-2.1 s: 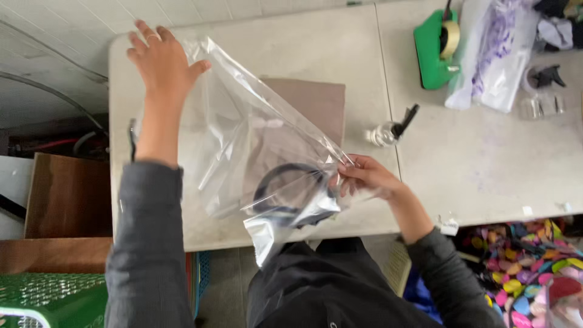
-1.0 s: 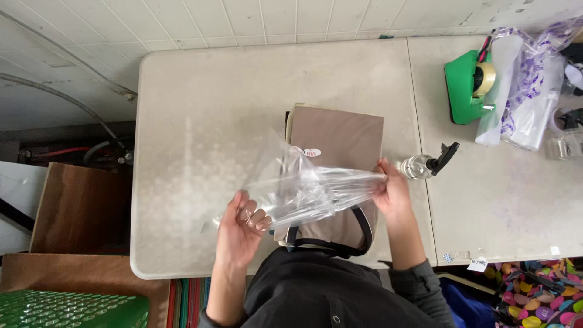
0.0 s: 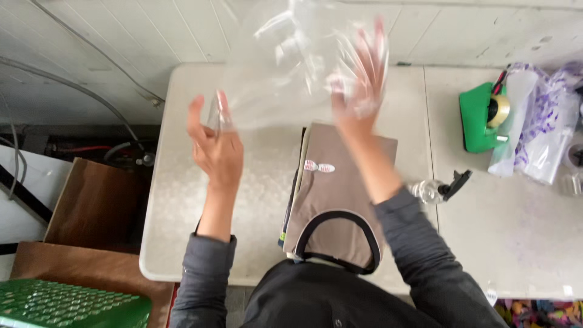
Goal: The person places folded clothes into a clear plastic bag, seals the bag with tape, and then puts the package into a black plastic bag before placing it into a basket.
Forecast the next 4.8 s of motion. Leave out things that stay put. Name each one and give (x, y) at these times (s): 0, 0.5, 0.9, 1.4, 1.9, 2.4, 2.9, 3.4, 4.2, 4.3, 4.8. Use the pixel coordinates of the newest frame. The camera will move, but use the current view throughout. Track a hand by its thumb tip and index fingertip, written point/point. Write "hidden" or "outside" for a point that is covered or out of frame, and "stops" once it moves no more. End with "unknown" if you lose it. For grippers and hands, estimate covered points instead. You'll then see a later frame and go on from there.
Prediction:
clear plastic bag: (296, 64) (254, 131) (226, 78) (157, 96) (171, 60) (187, 74) (192, 80) (167, 59) (228, 95) (228, 101) (242, 148)
clear spray bottle with black trigger: (433, 190) (433, 190) (433, 190) (430, 185) (348, 158) (311, 155) (310, 169) (345, 167) (423, 181) stops
left hand: (224, 125)/(225, 93) (205, 168)/(222, 147) (225, 124)/(238, 72) (240, 116)/(251, 87) (261, 99)/(273, 64) (256, 101)/(273, 59) (278, 99)/(272, 68) (278, 97)/(273, 70) (304, 119)/(308, 100) (312, 128)/(315, 109) (252, 195)/(235, 179)
right hand: (322, 94)/(328, 57) (303, 156)/(303, 146) (395, 142)/(396, 129) (427, 180)/(459, 168) (334, 171)/(324, 150) (302, 158)/(296, 150) (298, 170)/(289, 163) (335, 173)/(332, 154) (387, 202)/(393, 190) (350, 195)/(362, 166) (322, 148)/(321, 145)

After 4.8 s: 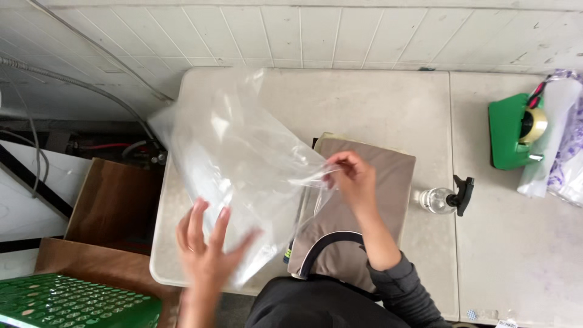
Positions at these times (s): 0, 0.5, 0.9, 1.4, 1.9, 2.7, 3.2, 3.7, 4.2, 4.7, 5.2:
clear plastic bag: (246, 169) (285, 174) (302, 179) (358, 74) (360, 106) (366, 105) (348, 115) (337, 115) (337, 112) stops
stack of folded clothes: (353, 211) (353, 211) (353, 211) (353, 211) (353, 211) (356, 210) (342, 211) stops
left hand: (253, 225)/(234, 211) (254, 250)/(251, 250) (240, 203)/(243, 199) (326, 94)/(322, 100) (323, 139)/(326, 153) (323, 144)/(322, 154) (294, 155)/(298, 162) (295, 163)/(296, 162) (293, 160)/(296, 156) (298, 160)/(296, 158) (297, 153)/(301, 151)
right hand: (331, 169)/(330, 167) (372, 160)/(371, 158) (388, 192)/(384, 193) (421, 124)/(414, 137) (402, 145)/(386, 167) (408, 170)/(396, 175) (399, 173)/(392, 174) (392, 171)/(389, 167) (397, 166)/(393, 168) (390, 172)/(394, 171) (385, 159)/(389, 158)

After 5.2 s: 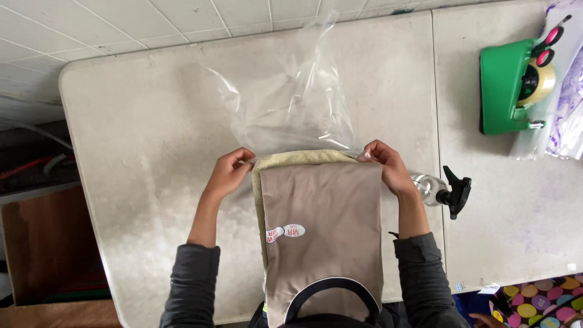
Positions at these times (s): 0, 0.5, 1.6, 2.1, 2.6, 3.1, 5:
clear plastic bag: (290, 100) (289, 103) (284, 119) (281, 124) (290, 133) (300, 137) (301, 141)
left hand: (251, 167)/(255, 163) (266, 169)/(260, 167) (260, 194)/(252, 187) (268, 190)/(269, 179) (264, 204)/(264, 194) (261, 210)/(258, 200) unknown
right hand: (361, 161)/(365, 157) (364, 151)/(363, 158) (375, 187)/(378, 189) (379, 183)/(379, 187) (378, 196)/(377, 187) (382, 229)/(378, 211) (398, 232)/(404, 219)

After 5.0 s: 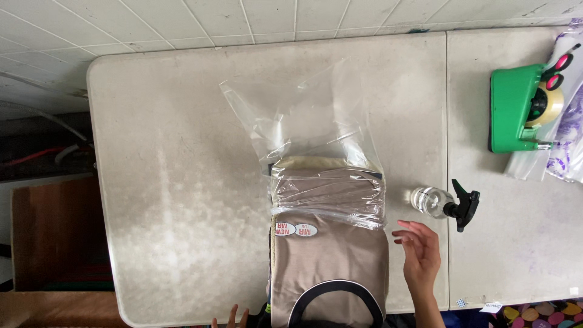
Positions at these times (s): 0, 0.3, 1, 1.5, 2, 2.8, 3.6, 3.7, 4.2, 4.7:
clear plastic bag: (314, 146) (314, 146) (310, 139) (311, 140) (321, 168) (324, 178) (326, 199) (325, 203) (325, 204) (324, 198)
right hand: (406, 242)/(413, 229) (391, 246)/(384, 235) (374, 177)/(386, 175) (381, 172)/(380, 168) (378, 228)/(382, 205) (392, 195)/(387, 189) (379, 180)/(379, 181) (368, 186)/(380, 190) (381, 246)/(377, 229) (376, 234)/(379, 224)

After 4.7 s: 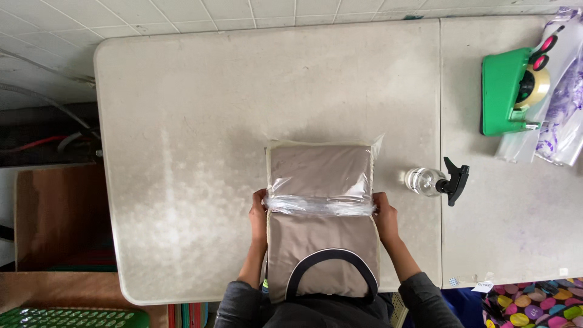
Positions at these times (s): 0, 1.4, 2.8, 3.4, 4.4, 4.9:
clear plastic bag: (321, 178) (321, 185) (316, 197) (316, 192) (316, 211) (317, 227)
stack of folded clothes: (322, 220) (321, 227) (317, 223) (317, 217) (317, 230) (317, 239)
left hand: (265, 204)/(266, 195) (278, 247)/(272, 233) (267, 250)/(262, 230) (277, 235)/(270, 223) (268, 291)/(271, 272) (266, 305)/(271, 295)
right hand: (372, 213)/(374, 203) (371, 245)/(373, 237) (364, 243)/(366, 229) (361, 229)/(366, 217) (371, 285)/(374, 277) (369, 292)/(367, 298)

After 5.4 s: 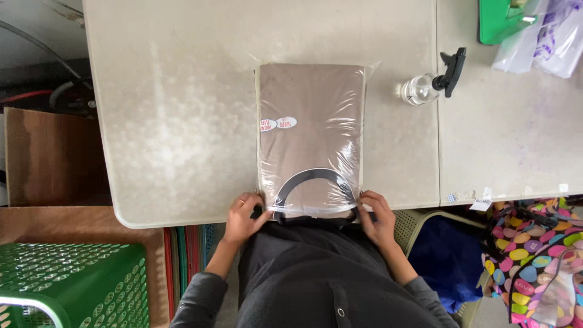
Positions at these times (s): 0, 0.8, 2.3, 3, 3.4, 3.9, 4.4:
clear plastic bag: (310, 139) (308, 137) (327, 128) (346, 176) (376, 166) (344, 116) (364, 95)
stack of folded clothes: (310, 143) (309, 142) (327, 134) (348, 182) (367, 168) (338, 118) (349, 100)
left hand: (272, 213)/(263, 210) (260, 189)/(256, 174) (210, 144)/(234, 110) (229, 217)/(257, 178) (304, 277)/(294, 205) (225, 164)/(217, 171) (251, 176)/(243, 146)
right hand: (361, 208)/(360, 205) (359, 184)/(357, 180) (427, 134)/(415, 115) (458, 151)/(460, 149) (526, 236)/(512, 186) (504, 124)/(474, 124) (508, 101)/(511, 51)

